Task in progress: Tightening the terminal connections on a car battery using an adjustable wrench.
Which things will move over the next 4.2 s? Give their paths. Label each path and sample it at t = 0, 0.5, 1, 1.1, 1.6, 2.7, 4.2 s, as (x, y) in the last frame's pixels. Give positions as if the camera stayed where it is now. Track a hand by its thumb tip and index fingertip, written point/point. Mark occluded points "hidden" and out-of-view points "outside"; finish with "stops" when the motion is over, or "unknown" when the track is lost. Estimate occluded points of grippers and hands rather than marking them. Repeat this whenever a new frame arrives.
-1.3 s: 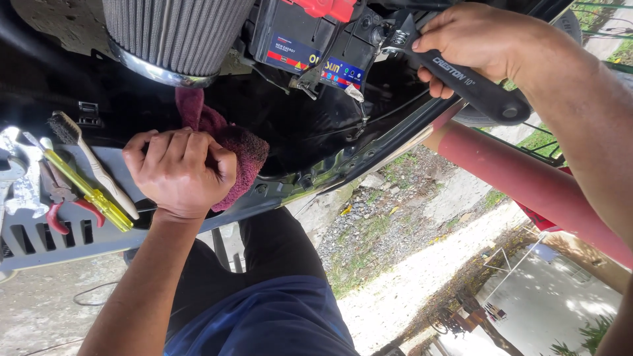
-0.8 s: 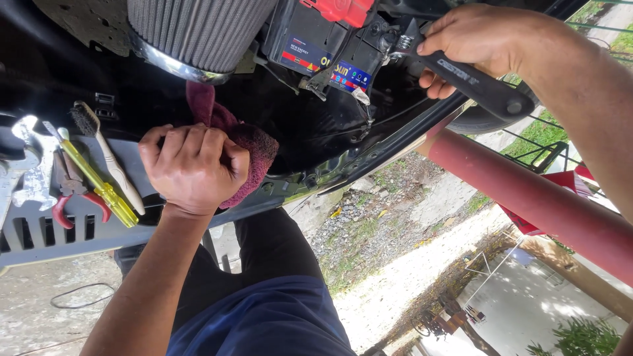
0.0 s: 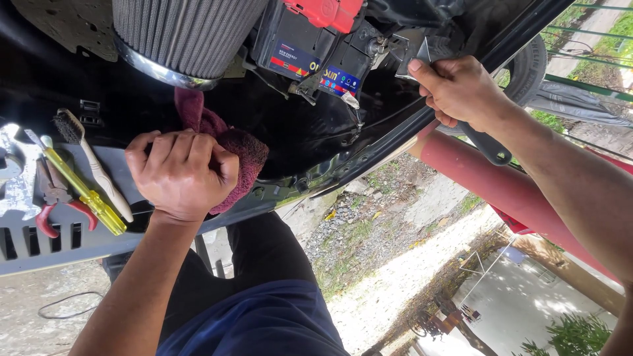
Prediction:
black-handled adjustable wrench: (458, 107) (461, 104) (451, 92) (452, 91) (446, 70) (385, 110) (433, 86)
right hand: (409, 63)/(419, 95) (412, 67)/(424, 96) (409, 57)/(414, 81) (406, 55)/(412, 77) (394, 45)/(404, 67) (376, 63)/(374, 76) (384, 41)/(399, 68)

